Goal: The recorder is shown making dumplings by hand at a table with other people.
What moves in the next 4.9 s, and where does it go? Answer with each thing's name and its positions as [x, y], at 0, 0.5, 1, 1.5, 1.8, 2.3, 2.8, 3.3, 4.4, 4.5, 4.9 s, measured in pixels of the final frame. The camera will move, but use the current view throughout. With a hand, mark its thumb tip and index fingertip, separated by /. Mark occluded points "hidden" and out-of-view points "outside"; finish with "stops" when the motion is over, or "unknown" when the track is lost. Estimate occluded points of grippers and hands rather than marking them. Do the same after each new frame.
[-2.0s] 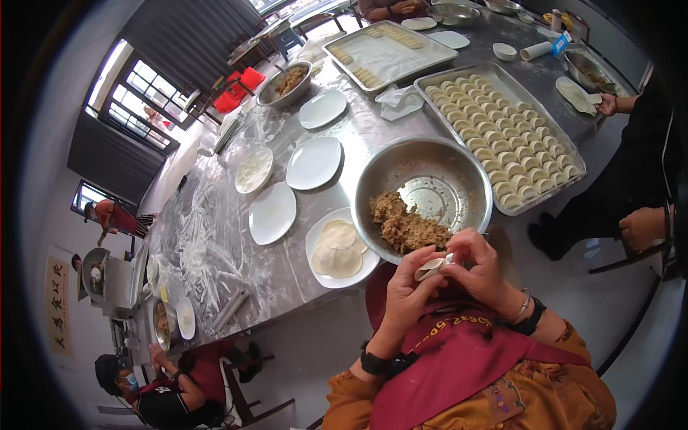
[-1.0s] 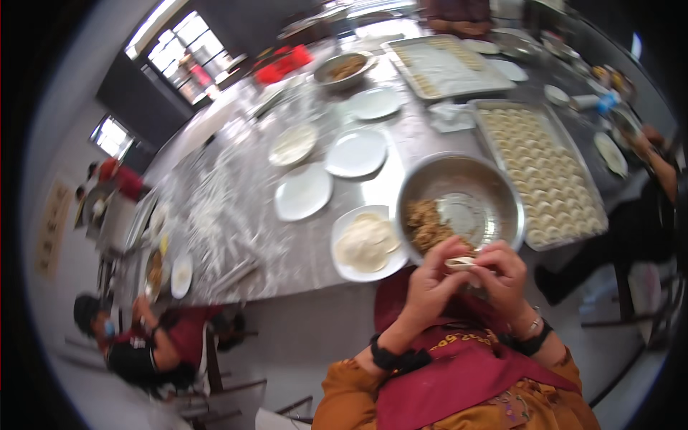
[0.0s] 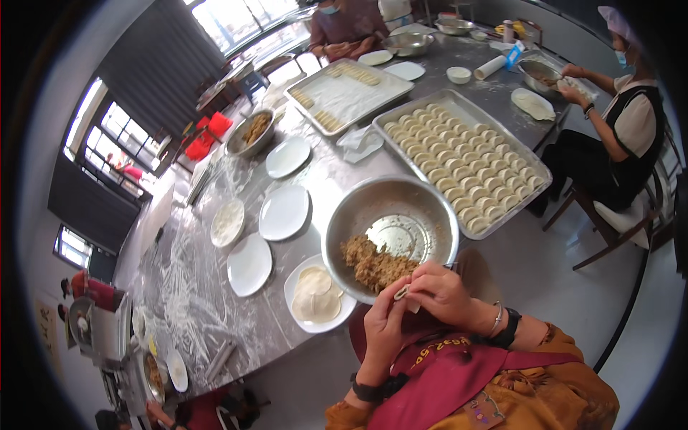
pleated dumpling: [403, 291] [405, 286] [412, 289] [406, 292] [407, 292] [408, 292] [417, 277] [416, 272] [429, 281] [429, 281] [421, 290]
flat metal filling spatula: [430, 288] [419, 300] [423, 302] [426, 289] [430, 297] hidden hidden hidden hidden hidden hidden
left hand: [404, 299]/[403, 279] [403, 294]/[394, 270] [415, 300]/[410, 275] [409, 301]/[402, 278] [415, 302]/[411, 284] [413, 294]/[407, 278] [427, 288]/[415, 264] [415, 277]/[415, 257] [418, 279]/[431, 263] [412, 279]/[426, 263] [399, 282]/[423, 266]
right hand: [410, 295]/[412, 289] [412, 289]/[414, 283] [414, 289]/[417, 283] [408, 296]/[398, 274] [411, 303]/[398, 298] [411, 294]/[398, 284] [429, 269]/[418, 265] [426, 262]/[415, 255] [440, 274]/[430, 265] [435, 274]/[425, 265] [424, 282]/[415, 280]

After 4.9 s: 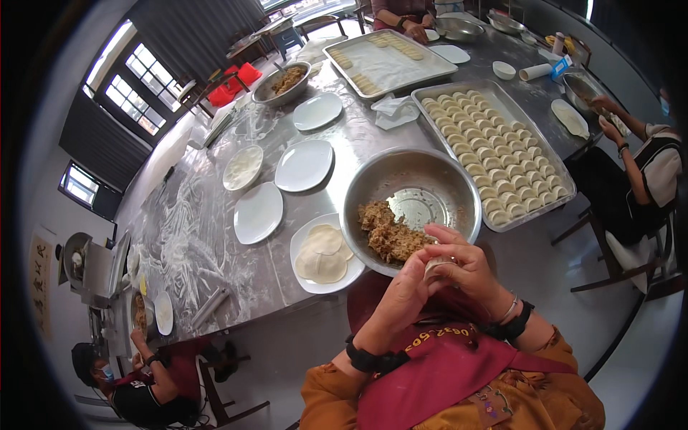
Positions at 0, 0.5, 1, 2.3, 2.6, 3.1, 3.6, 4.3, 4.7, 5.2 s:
pleated dumpling: [435, 269] hidden hidden [511, 136] [512, 111] [504, 116] [506, 116] [506, 121] hidden hidden
left hand: [416, 255]/[441, 244] [414, 254]/[448, 253] [415, 254]/[449, 256] [303, 259]/[320, 243] [277, 270]/[283, 258] [288, 283]/[289, 270] [291, 275]/[297, 267] [298, 279]/[301, 272] [295, 262]/[289, 257] [328, 254]/[313, 248]
right hand: [440, 261]/[431, 256] [437, 279]/[430, 274] [433, 291]/[432, 285] [503, 145]/[501, 142] [513, 114]/[511, 112] [503, 124]/[500, 119] [507, 124]/[503, 120] [508, 124]/[504, 124] [522, 112]/[512, 105] [487, 235]/[473, 222]

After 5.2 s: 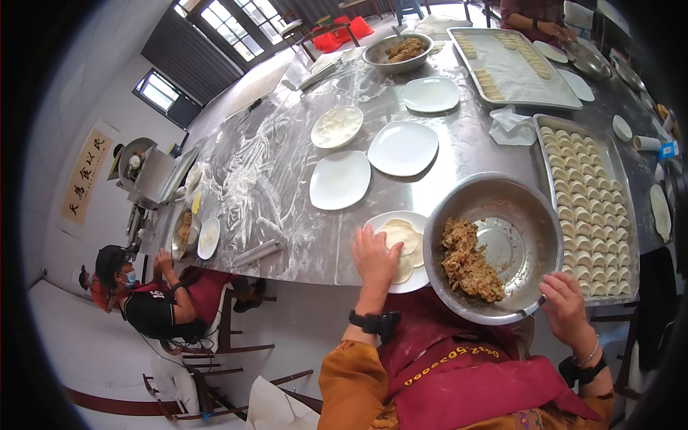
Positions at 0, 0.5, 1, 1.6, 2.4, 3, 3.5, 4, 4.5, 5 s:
round dumpling wrapper: [399, 238] [399, 238] [401, 238] [405, 238] [395, 273] [423, 290] [424, 284] [457, 274] [464, 281] [465, 279]
flat metal filling spatula: [515, 312] [515, 312] [515, 312] [501, 303] [525, 291] [518, 278] [512, 268] [508, 273] [504, 274] [483, 303]
dollop of meat filling: hidden hidden hidden hidden hidden hidden [483, 275] [465, 260] [467, 263] [463, 274]
left hand: [397, 246]/[384, 234] [394, 232]/[387, 227] [390, 225]/[388, 225] [401, 230]/[397, 225] [379, 273]/[383, 258] [414, 288]/[421, 271] [405, 284]/[416, 267] [421, 263]/[450, 247] [419, 271]/[460, 257] [423, 268]/[462, 257]
right hand: [550, 304]/[545, 287] [528, 319]/[527, 297] [519, 326]/[523, 304] [504, 300]/[502, 297] [543, 282]/[539, 279] [531, 268]/[526, 268] [524, 258]/[519, 258] [535, 285]/[525, 272] [537, 284]/[527, 274] [493, 338]/[489, 328]

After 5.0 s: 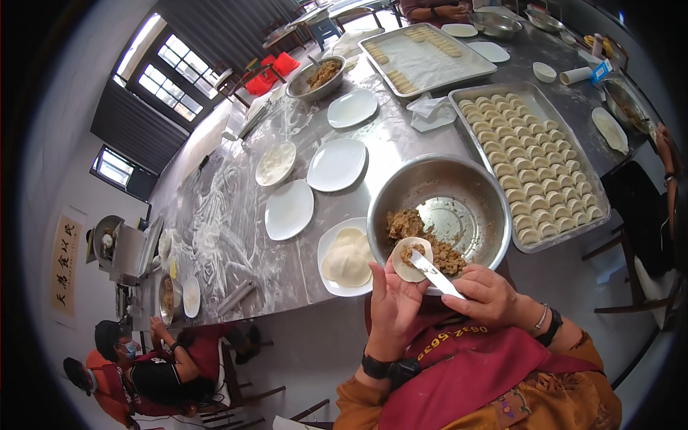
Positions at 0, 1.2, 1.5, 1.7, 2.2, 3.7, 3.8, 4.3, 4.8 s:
round dumpling wrapper: [412, 259] [402, 267] [400, 261] [398, 264] [402, 265] [443, 270] [441, 270] [438, 274] [430, 274]
flat metal filling spatula: [435, 275] [443, 254] [423, 268] [428, 269] [419, 279] hidden hidden [454, 287] [468, 262]
dollop of meat filling: [410, 256] [401, 267] [398, 262] [398, 264] [402, 264] [443, 270] [441, 271] [438, 274] [432, 271]
left hand: [370, 262]/[408, 242] [362, 271]/[396, 251] [361, 267]/[396, 246] [360, 269]/[395, 248] [362, 269]/[397, 249] [414, 262]/[441, 250] [415, 263]/[439, 251] [452, 286]/[444, 255] [431, 282]/[427, 259]
right hand: [462, 304]/[451, 296] [475, 265]/[467, 260] [454, 302]/[441, 292] [459, 294]/[448, 285] [451, 303]/[438, 296] [456, 285]/[462, 282] [458, 285]/[463, 282] [450, 273]/[456, 267] [461, 259]/[459, 252]

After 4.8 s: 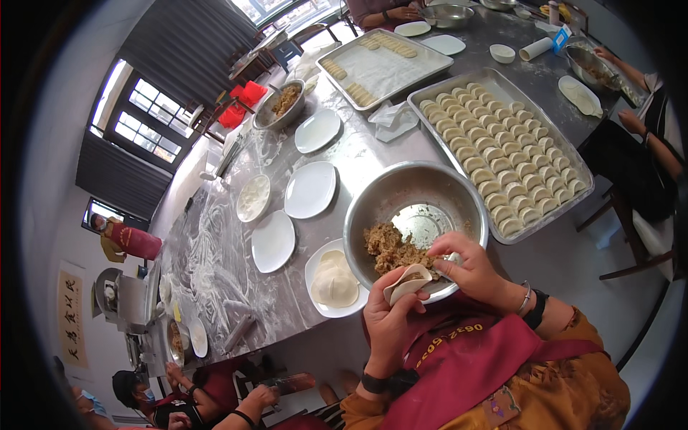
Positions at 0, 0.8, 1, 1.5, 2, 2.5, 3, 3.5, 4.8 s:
flat metal filling spatula: [446, 266] [439, 283] [442, 281] [445, 277] [444, 283] [444, 286] [445, 287] [443, 286] [438, 290]
left hand: [411, 292]/[403, 270] [417, 287]/[404, 264] [420, 287]/[408, 266] [420, 287]/[414, 267] [418, 287]/[415, 267] [414, 285]/[410, 262] [418, 285]/[412, 262] [425, 286]/[413, 260] [421, 285]/[417, 262]
right hand: [438, 264]/[435, 257] [428, 276]/[434, 270] [430, 277]/[435, 270] [431, 275]/[432, 270] [431, 280]/[434, 276] [432, 279]/[434, 275] [431, 279]/[433, 272] [429, 278]/[432, 272] [424, 278]/[428, 272]

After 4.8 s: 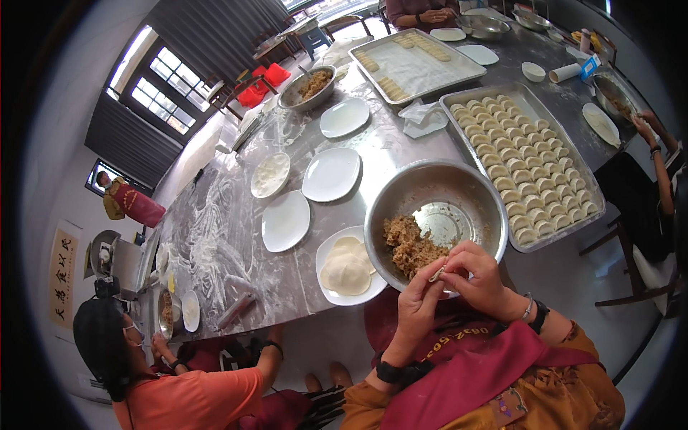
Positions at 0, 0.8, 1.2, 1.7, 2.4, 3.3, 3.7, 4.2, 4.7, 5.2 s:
round dumpling wrapper: [437, 274] [439, 275] [439, 272] [442, 273] [448, 274] [466, 270] [462, 271] [464, 275] hidden hidden
flat metal filling spatula: [457, 288] [456, 289] [455, 289] [458, 287] [465, 290] hidden hidden [493, 266] hidden hidden
left hand: [439, 281]/[438, 259] [436, 282]/[435, 260] [441, 284]/[432, 255] [446, 285]/[440, 261] [458, 274]/[451, 254] [446, 269]/[466, 249] [445, 267]/[462, 250] [448, 262]/[471, 251] [451, 260]/[474, 253] [457, 266]/[476, 258]
right hand: [444, 275]/[450, 269] [442, 276]/[447, 271] [443, 275]/[446, 270] [443, 285]/[433, 279] [457, 271]/[450, 262] [475, 257]/[466, 253] [470, 263]/[462, 253] [470, 271]/[461, 262] [465, 283]/[459, 275] [462, 291]/[455, 286]

